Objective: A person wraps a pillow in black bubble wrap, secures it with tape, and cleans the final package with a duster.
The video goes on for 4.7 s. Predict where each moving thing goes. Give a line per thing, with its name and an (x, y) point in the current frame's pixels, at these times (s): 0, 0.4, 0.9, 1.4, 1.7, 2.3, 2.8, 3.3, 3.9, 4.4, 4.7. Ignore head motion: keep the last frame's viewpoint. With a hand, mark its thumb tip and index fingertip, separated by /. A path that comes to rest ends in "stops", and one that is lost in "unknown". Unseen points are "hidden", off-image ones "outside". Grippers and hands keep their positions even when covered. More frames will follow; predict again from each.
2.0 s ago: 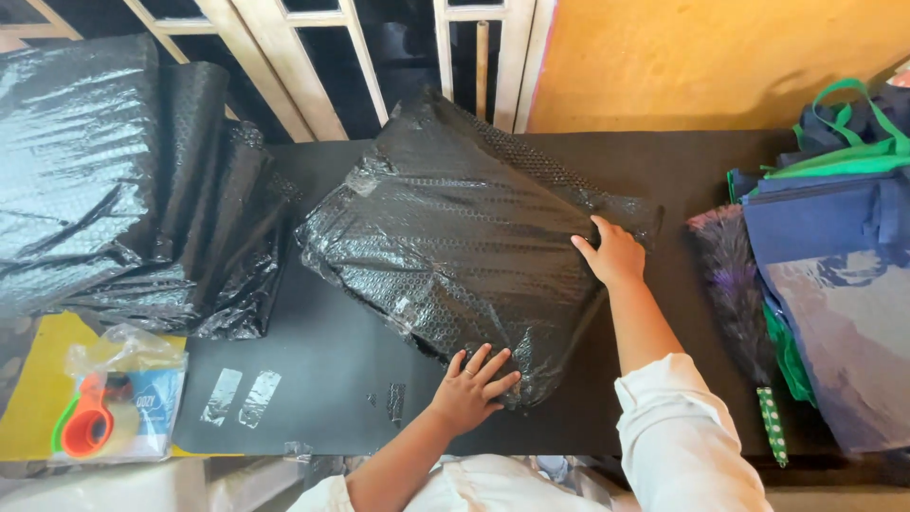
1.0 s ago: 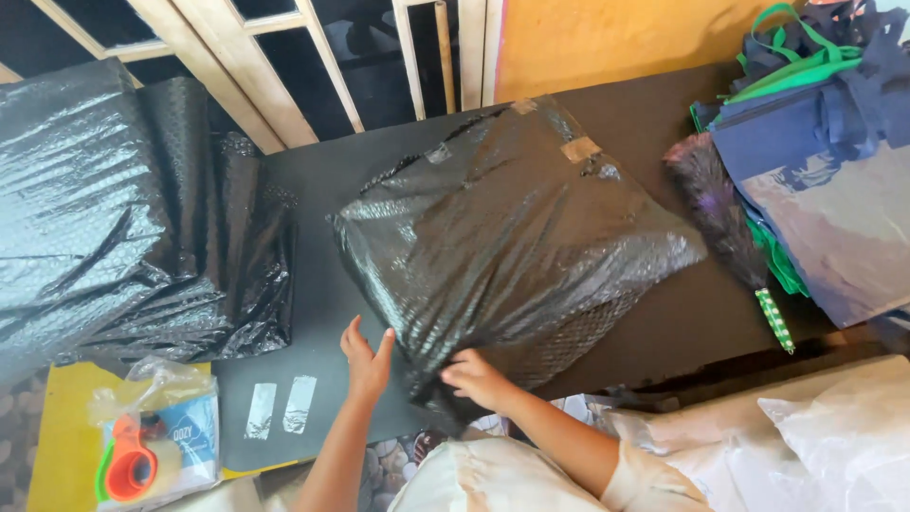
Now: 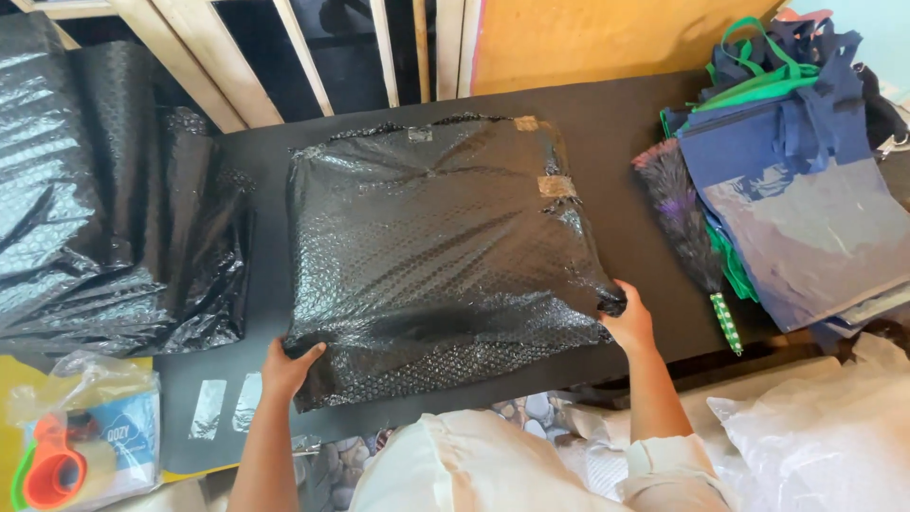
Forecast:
pillow wrapped in black bubble wrap: (444, 253) (442, 247) (441, 249) (441, 245) (441, 241) (443, 236) (445, 235) (444, 230) stops
left hand: (325, 344)/(287, 334) (322, 341)/(275, 338) (432, 355)/(426, 324) (438, 349)/(427, 319) (447, 399)/(445, 340) (443, 321)/(443, 319) (440, 314)/(438, 308) (441, 294)/(432, 287) (439, 296)/(434, 289) (235, 435)/(227, 432) (265, 481)/(259, 481)
right hand: (597, 316)/(616, 281) (596, 306)/(617, 284) (523, 324)/(522, 306) (495, 321)/(489, 305) (488, 345)/(487, 301) (489, 366)/(479, 311) (505, 309)/(503, 304) (494, 288)/(508, 277) (460, 323)/(444, 299) stops

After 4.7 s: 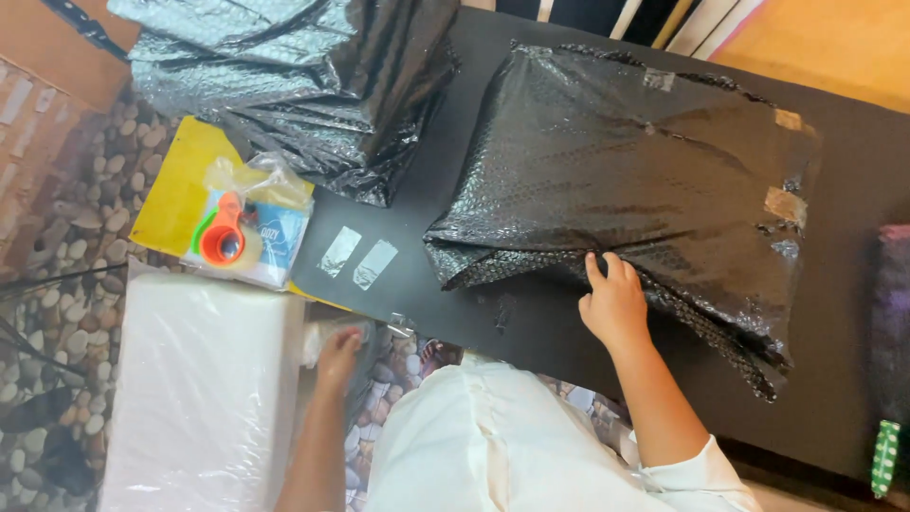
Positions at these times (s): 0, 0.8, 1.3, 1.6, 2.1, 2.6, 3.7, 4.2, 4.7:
clear tape strip: (402, 324) (402, 324) (400, 326) (400, 329) (402, 331) (394, 334) (397, 337) (400, 346) (400, 359)
left hand: (356, 333)/(349, 329) (393, 334)/(385, 324) (390, 322)/(389, 311) (390, 319)/(389, 316) (387, 337)/(394, 325) (391, 357)/(396, 348) (403, 354)/(403, 349) (402, 362)/(404, 357) (403, 369)/(400, 366)

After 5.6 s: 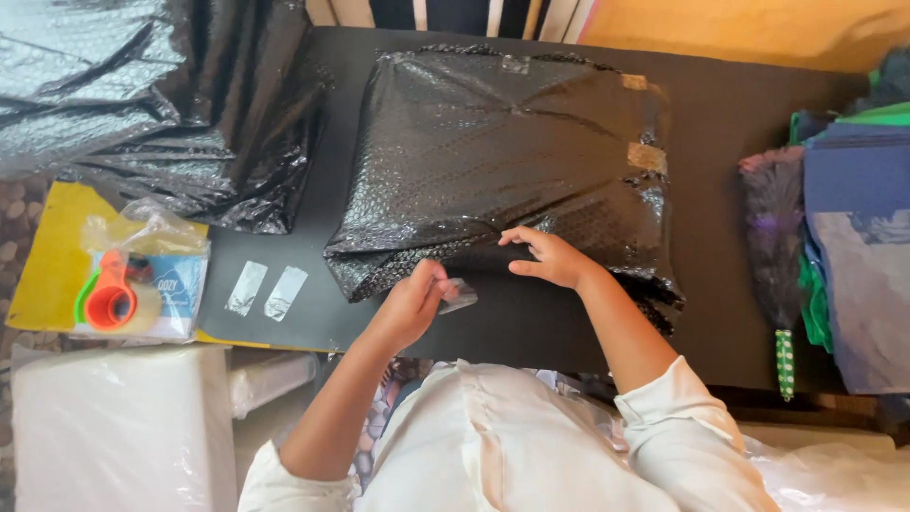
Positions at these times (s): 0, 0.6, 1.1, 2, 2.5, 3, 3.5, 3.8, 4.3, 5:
clear tape strip: (456, 296) (512, 245) (509, 243) (510, 240) (512, 246) (511, 241) (506, 236) (504, 232) (505, 229) (513, 230)
left hand: (448, 283)/(443, 280) (498, 242)/(496, 232) (488, 213)/(484, 181) (502, 259)/(498, 261) (504, 273)/(503, 276) (504, 266)/(502, 271) (500, 268)/(502, 267) (502, 271)/(510, 257) (492, 276)/(513, 254) (496, 241)/(495, 237)
right hand: (505, 267)/(502, 245) (505, 256)/(511, 249) (515, 247)/(521, 245) (510, 238)/(513, 237) (510, 240)/(515, 236) (508, 242)/(515, 233) (506, 236)/(512, 230) (504, 234)/(512, 226) (508, 224)/(509, 214) (514, 221)/(519, 220)

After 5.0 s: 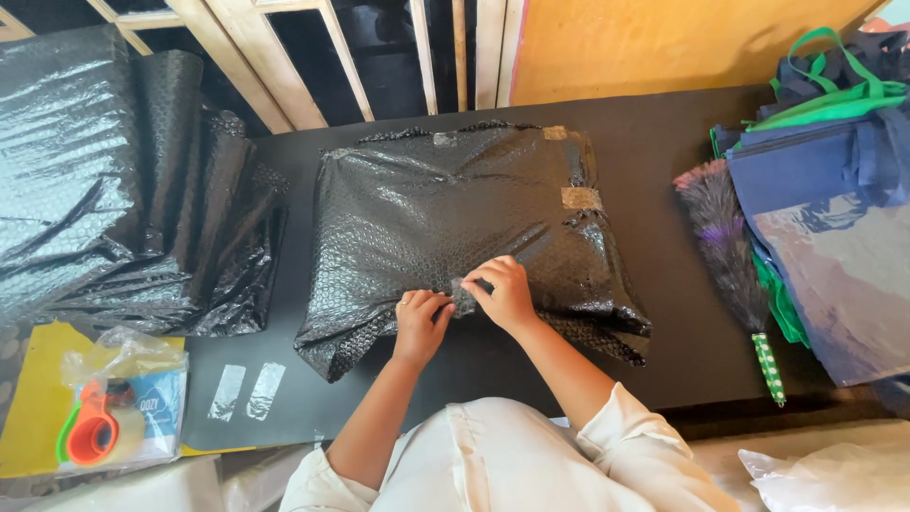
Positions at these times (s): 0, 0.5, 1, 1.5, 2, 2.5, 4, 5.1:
left hand: (454, 305)/(451, 302) (454, 300)/(451, 285) (449, 302)/(449, 290) (331, 364)/(320, 331) (322, 334)/(319, 325) (329, 351)/(332, 345) outside (376, 384)/(369, 356)
right hand: (464, 284)/(468, 282) (465, 279)/(469, 274) (457, 304)/(450, 277) (504, 272)/(504, 240) (432, 332)/(440, 295) (350, 366)/(338, 338) (357, 369)/(361, 368) (364, 395)/(364, 385)

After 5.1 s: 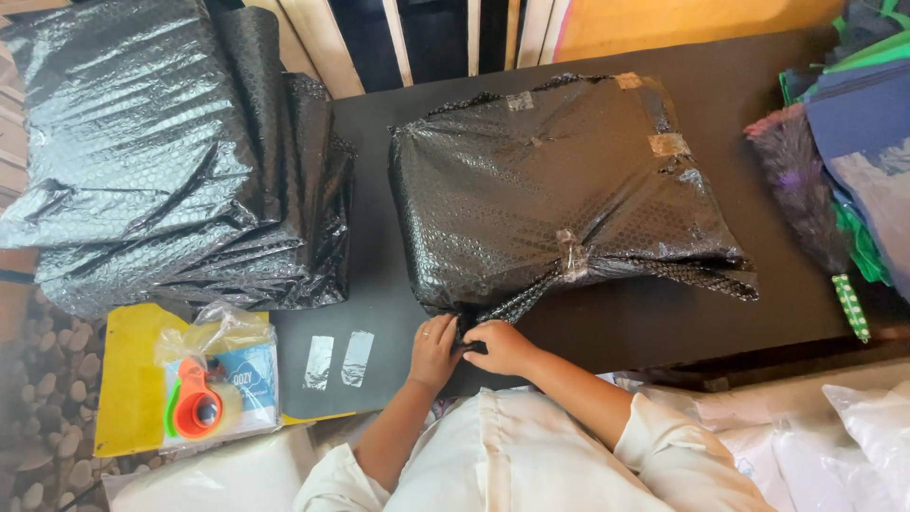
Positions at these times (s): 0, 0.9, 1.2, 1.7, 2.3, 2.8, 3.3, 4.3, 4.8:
clear tape strip: (318, 361) (318, 361) (318, 361) (318, 361) (318, 361) (318, 361) (319, 358) (372, 365) (449, 312)
left hand: (463, 346)/(458, 318) (448, 316)/(434, 312) (452, 306)/(450, 293) (446, 300)/(444, 286) (349, 352)/(340, 344) (314, 384)/(306, 385) (313, 383)/(310, 385) (369, 371)/(370, 365) (432, 293)/(434, 288)
right hand: (466, 354)/(464, 344) (451, 297)/(452, 293) (451, 289)/(450, 277) (462, 298)/(453, 287) (464, 297)/(451, 282) (466, 300)/(453, 284) (466, 298)/(452, 284) (478, 283)/(450, 282) (475, 281)/(451, 278)

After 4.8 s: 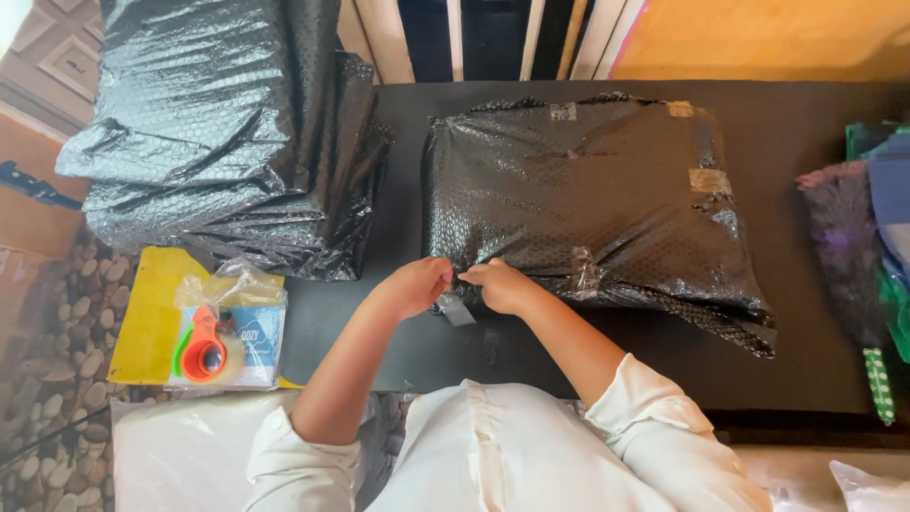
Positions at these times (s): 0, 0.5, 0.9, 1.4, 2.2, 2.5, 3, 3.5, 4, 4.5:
pillow wrapped in black bubble wrap: (583, 205) (586, 204) (583, 204) (584, 202) (586, 198) (587, 199) (582, 202) (572, 200) stops
clear tape strip: (454, 307) (454, 276) (450, 273) (450, 271) (443, 256) (446, 254) (447, 258) (428, 244) stops
left hand: (441, 286)/(445, 282) (450, 256)/(451, 252) (451, 251)/(450, 250) (448, 250)/(449, 247) (444, 248)/(423, 217) (441, 246)/(419, 234) (480, 305)/(462, 266) (462, 287)/(454, 242) (655, 357)/(682, 317) (677, 359)/(678, 342)
right hand: (487, 282)/(463, 275) (456, 295)/(462, 276) (460, 294)/(462, 278) (459, 289)/(464, 281) (445, 305)/(446, 263) (443, 302)/(445, 260) (716, 275)/(739, 257) (705, 356)/(744, 313) (725, 340)/(736, 333) (721, 354)/(745, 333)

